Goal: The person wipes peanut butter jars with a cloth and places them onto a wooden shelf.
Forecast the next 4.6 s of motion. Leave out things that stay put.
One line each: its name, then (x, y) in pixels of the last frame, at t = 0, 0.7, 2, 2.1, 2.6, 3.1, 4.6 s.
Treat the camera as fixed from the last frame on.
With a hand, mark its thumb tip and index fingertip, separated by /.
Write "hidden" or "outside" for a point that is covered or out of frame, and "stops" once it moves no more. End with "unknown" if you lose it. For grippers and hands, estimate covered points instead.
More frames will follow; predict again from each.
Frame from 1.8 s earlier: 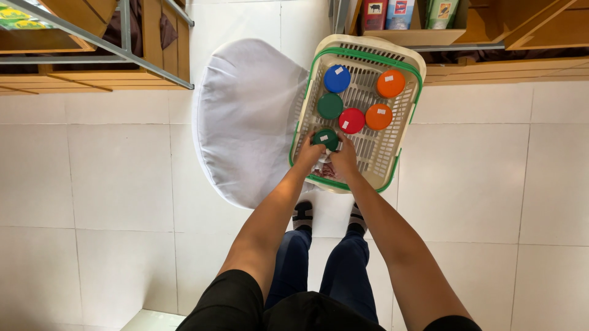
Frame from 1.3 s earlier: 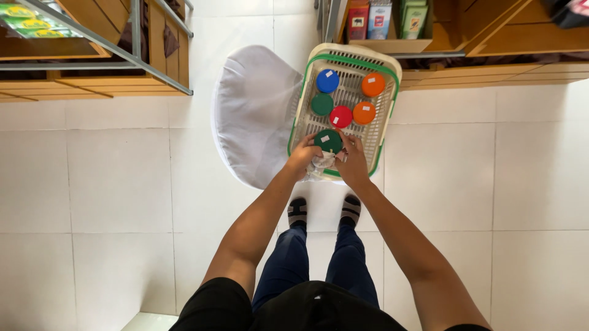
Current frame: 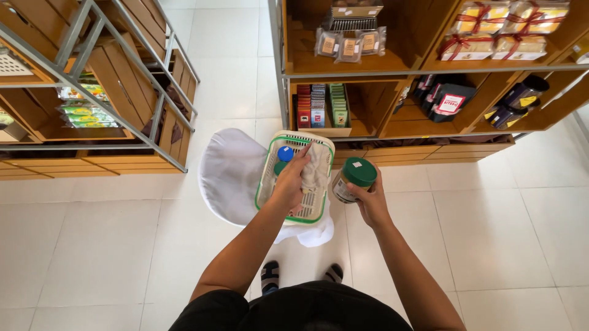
green-lidded peanut butter jar: (353, 179) (438, 167) outside outside outside outside outside
white cloth: (308, 170) (415, 163) (411, 28) (409, 7) outside outside outside
left hand: (306, 157)/(311, 147) (419, 177)/(417, 150) (404, 22)/(406, 11) (402, 4)/outside outside outside outside
right hand: (346, 184)/(369, 161) (427, 171)/(456, 143) outside outside outside outside outside

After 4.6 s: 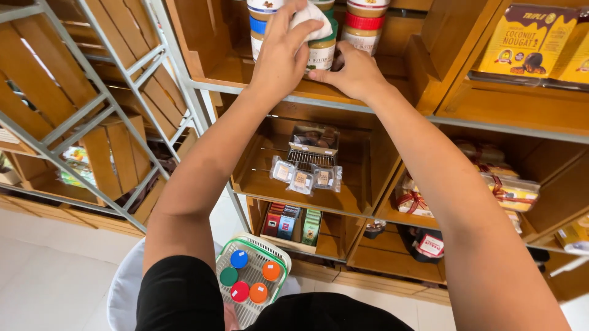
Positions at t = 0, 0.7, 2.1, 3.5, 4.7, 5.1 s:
orange-lidded peanut butter jar: (259, 292) (259, 292) (259, 292) (259, 292) (264, 279) (253, 283)
white cloth: (311, 21) (299, 83) outside (197, 301) (212, 291) (211, 295)
left hand: (301, 46)/(319, 24) (285, 95)/(302, 79) outside (198, 304)/(207, 285) (212, 295)/(213, 283) (211, 299)/(213, 286)
right hand: (313, 77)/(334, 56) (319, 97)/(313, 85) outside/(320, 327) (237, 319)/(248, 311) (259, 286)/(269, 268) (245, 290)/(257, 272)

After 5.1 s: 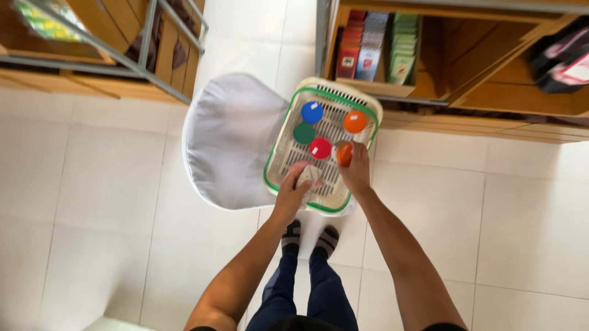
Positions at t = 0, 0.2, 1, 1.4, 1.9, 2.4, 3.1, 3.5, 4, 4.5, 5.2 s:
orange-lidded peanut butter jar: (345, 154) (344, 175) (338, 295) (432, 322) outside outside outside outside hidden hidden hidden
white cloth: (308, 177) (305, 181) (309, 266) (376, 278) (539, 251) outside hidden outside outside hidden hidden
left hand: (312, 181)/(305, 166) (306, 182)/(297, 165) (318, 231)/(331, 250) (386, 246)/(404, 267) (548, 231)/(549, 220) outside unknown
right hand: (339, 163)/(350, 140) (332, 188)/(352, 156) (311, 308)/(369, 262) outside/(472, 282) outside outside outside outside unknown

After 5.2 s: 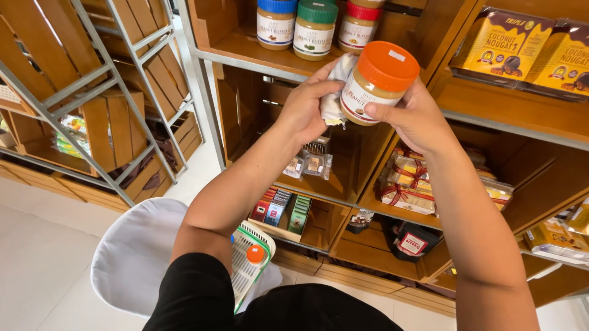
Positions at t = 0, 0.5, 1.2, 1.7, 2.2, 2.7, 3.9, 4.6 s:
orange-lidded peanut butter jar: (377, 84) (382, 67) (385, 71) (372, 95) (404, 63) (396, 55) (402, 58) (375, 41)
white cloth: (337, 87) (353, 75) (368, 56) (382, 67) (359, 66) (352, 83) (347, 64) (325, 60)
left hand: (339, 88)/(349, 58) (351, 97)/(361, 63) (347, 75)/(375, 51) (353, 60)/(391, 53) (357, 75)/(363, 39) (341, 68)/(355, 51) (347, 58)/(348, 28) (321, 52)/(322, 24)
right hand: (372, 111)/(378, 66) (377, 86)/(389, 50) (368, 86)/(380, 54) (360, 115)/(376, 64) (399, 85)/(410, 55) (392, 75)/(405, 40) (394, 68)/(400, 40) (354, 51)/(391, 16)

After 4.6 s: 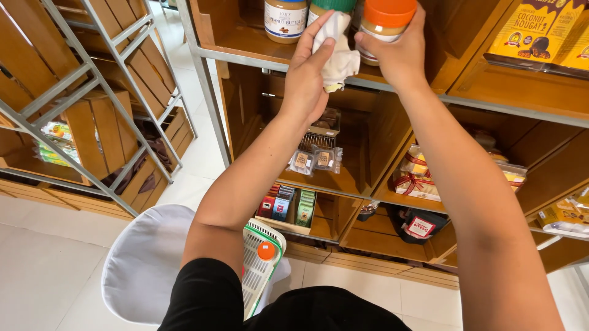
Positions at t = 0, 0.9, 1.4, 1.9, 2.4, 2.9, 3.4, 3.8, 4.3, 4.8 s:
orange-lidded peanut butter jar: (384, 28) (371, 44) hidden hidden hidden hidden hidden hidden hidden hidden
blue-lidded peanut butter jar: (237, 230) (237, 230) (237, 230) (237, 230) (237, 230) (237, 230) (237, 230) (237, 230) (242, 219) (249, 220)
white cloth: (336, 53) (309, 122) (306, 202) (342, 318) (289, 325) (197, 279) (198, 268) (219, 246) (238, 218) (241, 215)
left hand: (332, 45)/(331, 13) (299, 118)/(302, 94) (309, 211)/(302, 188) outside/(339, 301) outside/(285, 311) (192, 287)/(193, 263) (188, 273)/(194, 258) (216, 247)/(220, 236) (238, 220)/(237, 213) (241, 219)/(242, 212)
right hand: (362, 39)/(402, 0) (370, 69)/(404, 40) (333, 219)/(332, 205) (350, 318)/(350, 302) outside/(297, 316) (207, 285)/(208, 276) (204, 271)/(204, 275) (224, 252)/(226, 252) (244, 229)/(253, 216) (236, 227)/(256, 216)

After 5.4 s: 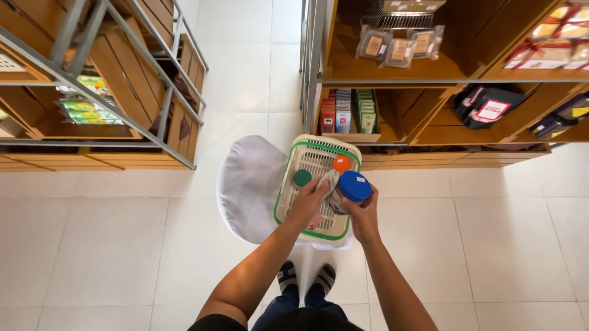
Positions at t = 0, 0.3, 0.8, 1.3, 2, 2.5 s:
blue-lidded peanut butter jar: (350, 191) (354, 206) (353, 224) (364, 231) (330, 214) (320, 213)
white cloth: (328, 183) (320, 202) (314, 220) (298, 218) (303, 210) (305, 200)
left hand: (328, 184)/(329, 179) (322, 199)/(322, 192) (309, 215)/(314, 207) (294, 212)/(297, 208) (300, 207)/(299, 206) (303, 196)/(302, 191)
right hand: (340, 201)/(364, 187) (343, 217)/(371, 195) (337, 233)/(369, 207) (351, 239)/(380, 222) (319, 218)/(338, 199) (316, 219)/(326, 200)

